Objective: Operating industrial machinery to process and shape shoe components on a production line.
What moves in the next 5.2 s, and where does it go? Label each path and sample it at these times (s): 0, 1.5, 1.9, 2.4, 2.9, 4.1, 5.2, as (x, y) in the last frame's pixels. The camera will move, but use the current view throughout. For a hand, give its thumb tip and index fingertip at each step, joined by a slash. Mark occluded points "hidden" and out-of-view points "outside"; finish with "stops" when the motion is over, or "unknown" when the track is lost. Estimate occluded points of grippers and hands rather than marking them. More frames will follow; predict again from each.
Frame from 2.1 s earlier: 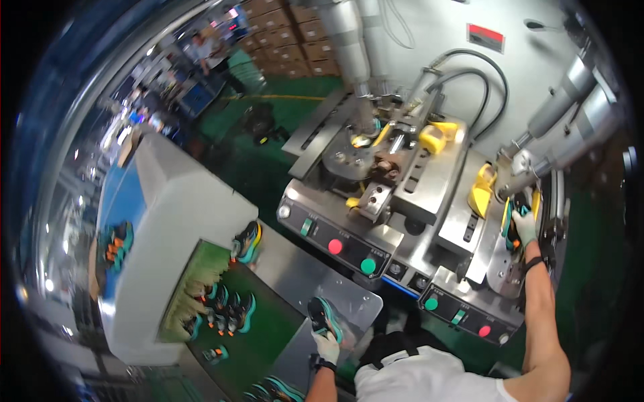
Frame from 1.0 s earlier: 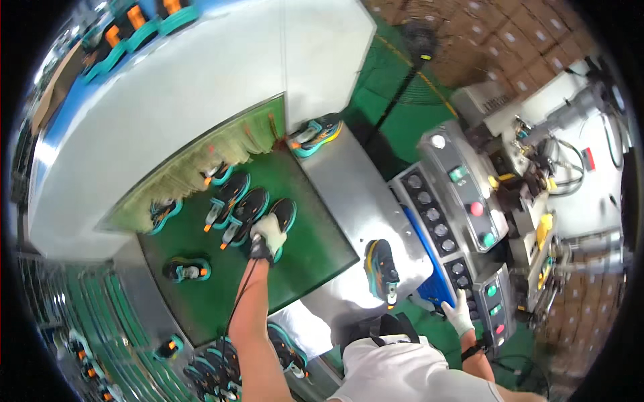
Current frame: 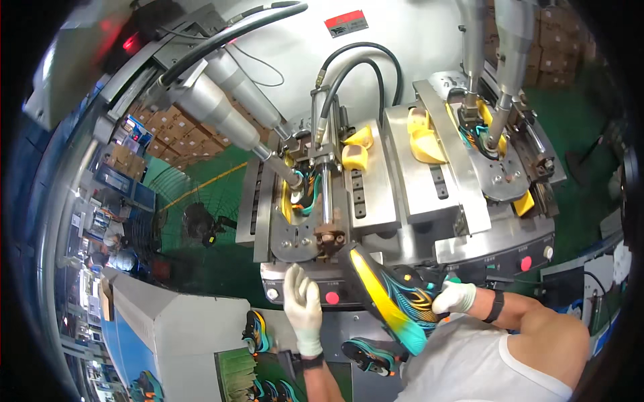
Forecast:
black and teal sneaker: (369, 357) (369, 357) (369, 357) (369, 357) (365, 353) (335, 346) (337, 342)
black and teal sneaker: (305, 189) (304, 354) (357, 389) (349, 382) (351, 376) (314, 349) (317, 348)
black and teal sneaker: (397, 298) (317, 192) (322, 191) (280, 249) (280, 249) hidden hidden
left hand: (312, 282)/(292, 265) (302, 373)/(295, 367) (370, 391)/(361, 394) (362, 381)/(353, 390) (368, 378)/(354, 386) (329, 352)/(316, 349) outside
right hand: (424, 311)/(400, 297) (312, 187)/(315, 182) (314, 178)/(319, 178) (323, 273)/(308, 245) (384, 342)/(369, 321) (345, 351)/(346, 334) outside/(344, 393)

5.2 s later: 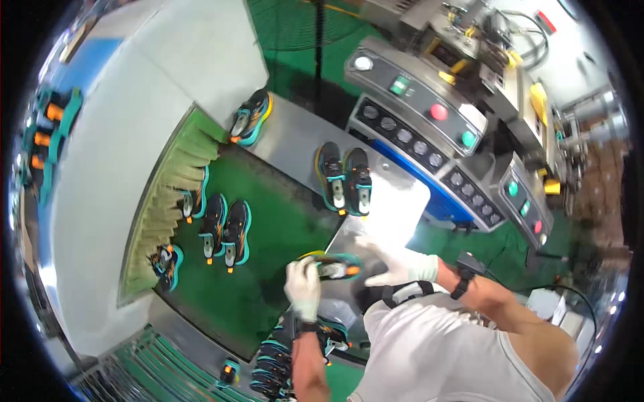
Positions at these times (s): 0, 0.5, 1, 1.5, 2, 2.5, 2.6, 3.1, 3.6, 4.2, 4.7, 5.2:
black and teal sneaker: (357, 181) (357, 181) (357, 181) (357, 181) (357, 181) (357, 181) (357, 181) (357, 181) (357, 181) (357, 181) (350, 183) (380, 191)
black and teal sneaker: (557, 146) (557, 146) (557, 146) (557, 146) (557, 146) (520, 139) (523, 142) (521, 175) (396, 206) (388, 193) (390, 201) (419, 202)
black and teal sneaker: (330, 267) (498, 225) (553, 231) (549, 243) (546, 241) (545, 260) (546, 258) (555, 171) (525, 139) (535, 142) stops
left hand: (307, 267)/(307, 263) (488, 197)/(485, 197) (567, 190)/(575, 180) (535, 175)/(537, 162) (545, 156)/(541, 143) (520, 136)/(517, 124) (522, 133)/(519, 127) (502, 177)/(500, 170) (386, 229)/(375, 215) (392, 219)/(374, 205) (363, 206)/(339, 191) (378, 207)/(369, 194)
right hand: (369, 280)/(361, 245) (487, 252)/(485, 210) (548, 247)/(537, 232) (540, 265)/(536, 244) (542, 262)/(533, 242) (545, 268)/(536, 256) (545, 265)/(537, 254) (555, 173)/(549, 170) (520, 135)/(521, 143) (514, 158)/(527, 145) (405, 213)/(418, 192) (413, 208)/(411, 208)

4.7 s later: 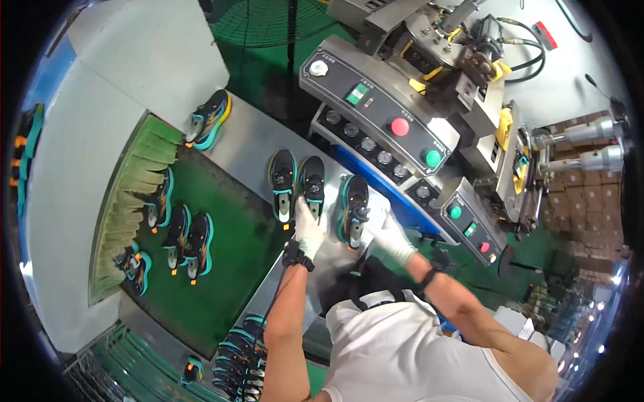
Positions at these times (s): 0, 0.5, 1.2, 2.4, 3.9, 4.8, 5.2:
black and teal sneaker: (312, 189) (344, 201) (495, 350) (519, 366) (519, 366) hidden hidden
black and teal sneaker: (353, 211) (383, 217) (477, 364) (476, 400) hidden hidden hidden
black and teal sneaker: hidden hidden hidden (448, 59) (448, 59) (440, 47) (393, 119)
black and teal sneaker: (199, 244) (199, 244) (199, 244) (199, 244) (371, 244) (512, 174) (480, 73)
left hand: (323, 213)/(300, 196) (339, 216)/(331, 201) (475, 340)/(481, 330) (355, 234)/(350, 237) (403, 214)/(403, 183) (437, 38)/(428, 22) (391, 124)/(373, 102)
right hand: (366, 227)/(384, 204) (376, 222)/(375, 221) (471, 364)/(468, 361) (447, 296)/(447, 289) (400, 237)/(368, 235) (525, 191)/(513, 166) (483, 81)/(471, 70)

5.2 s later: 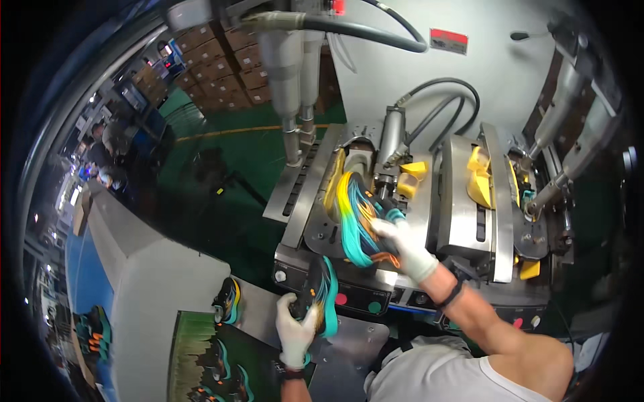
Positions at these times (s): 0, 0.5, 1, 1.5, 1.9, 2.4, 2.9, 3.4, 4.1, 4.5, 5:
black and teal sneaker: (318, 299) (320, 335) (314, 332) (312, 342) stops
black and teal sneaker: (525, 191) (525, 191) (525, 191) (525, 191) (525, 191) (525, 191) (525, 191) (525, 191) (509, 226) (454, 322) (358, 347)
black and teal sneaker: (364, 221) (354, 178) (355, 184) (354, 165) (354, 165) hidden hidden hidden hidden hidden hidden
black and teal sneaker: outside outside outside outside outside outside (352, 382) (540, 346) (552, 327) (506, 225) (494, 221)
left hand: (314, 309)/(294, 298) (327, 347)/(312, 338) (320, 336)/(307, 331) outside outside outside (364, 379)/(363, 375) (512, 251)/(507, 233) (493, 216)/(491, 221) (405, 333)/(401, 323) (343, 354)/(337, 348)
right hand: (373, 224)/(366, 211) (346, 176)/(363, 166) (343, 166)/(348, 167) (384, 291)/(379, 267) (389, 325)/(384, 305) (383, 372)/(390, 356) (356, 387)/(359, 370) (527, 357)/(521, 336) (533, 343)/(532, 327) (505, 218)/(503, 219) (490, 213)/(499, 216)

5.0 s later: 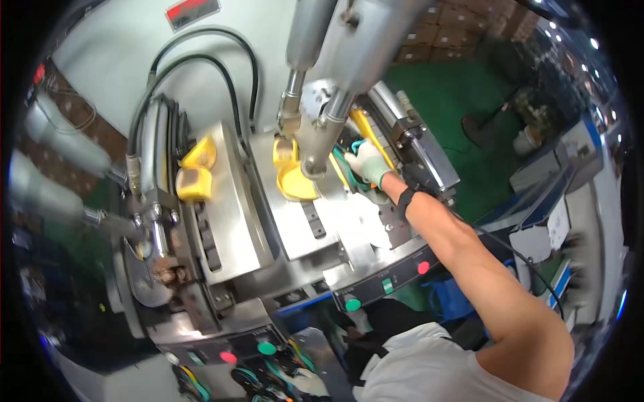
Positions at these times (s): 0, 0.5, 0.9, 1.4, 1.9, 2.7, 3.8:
black and teal sneaker: (272, 375) (272, 375) (272, 375) (262, 363) (344, 342) (561, 272) hidden
black and teal sneaker: (296, 364) (282, 350) (278, 367) (276, 367) (369, 345) (564, 317) hidden
black and teal sneaker: (354, 161) (354, 146) (379, 121) stops
left hand: (297, 368)/(288, 365) (298, 358)/(277, 362) (291, 367)/(278, 363) (284, 369)/(264, 368) (354, 357)/(342, 348) (552, 281)/(556, 262) outside
right hand: (346, 153)/(361, 148) (350, 170)/(350, 147) (350, 293)/(333, 273) (287, 370)/(283, 358) (369, 345)/(369, 342) (554, 320)/(557, 325) (402, 311)/(401, 300)

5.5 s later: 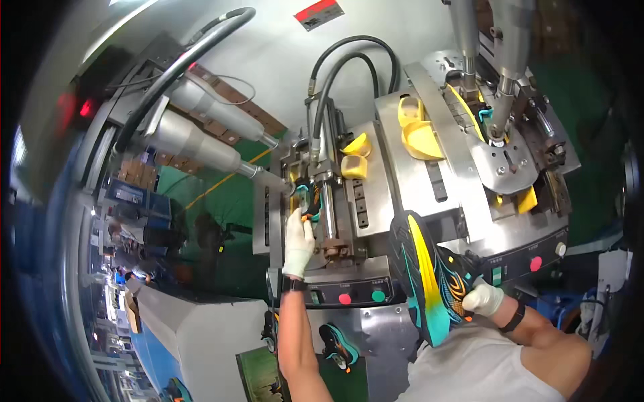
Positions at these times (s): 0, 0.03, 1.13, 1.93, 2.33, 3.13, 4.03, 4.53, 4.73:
black and teal sneaker: (307, 200) (303, 202) (345, 327) (362, 337) (357, 341) (353, 338) stops
black and teal sneaker: (433, 278) (434, 279) (304, 222) (324, 187) (316, 195) (299, 220) hidden hidden hidden
black and teal sneaker: outside outside outside outside outside outside outside (371, 377) (406, 353)
left hand: (305, 222)/(298, 208) (304, 217)/(296, 206) (338, 338)/(322, 340) (364, 343)/(350, 345) (360, 347)/(345, 351) (351, 363)/(335, 364) outside (382, 384)/(379, 380) (438, 364)/(437, 354)
right hand: (457, 307)/(430, 272) (459, 307)/(431, 271) (300, 225)/(299, 221) (312, 194)/(327, 183) (299, 203)/(308, 200) (396, 286)/(381, 265) (432, 345)/(435, 325) (392, 387)/(387, 369) (425, 367)/(430, 342)

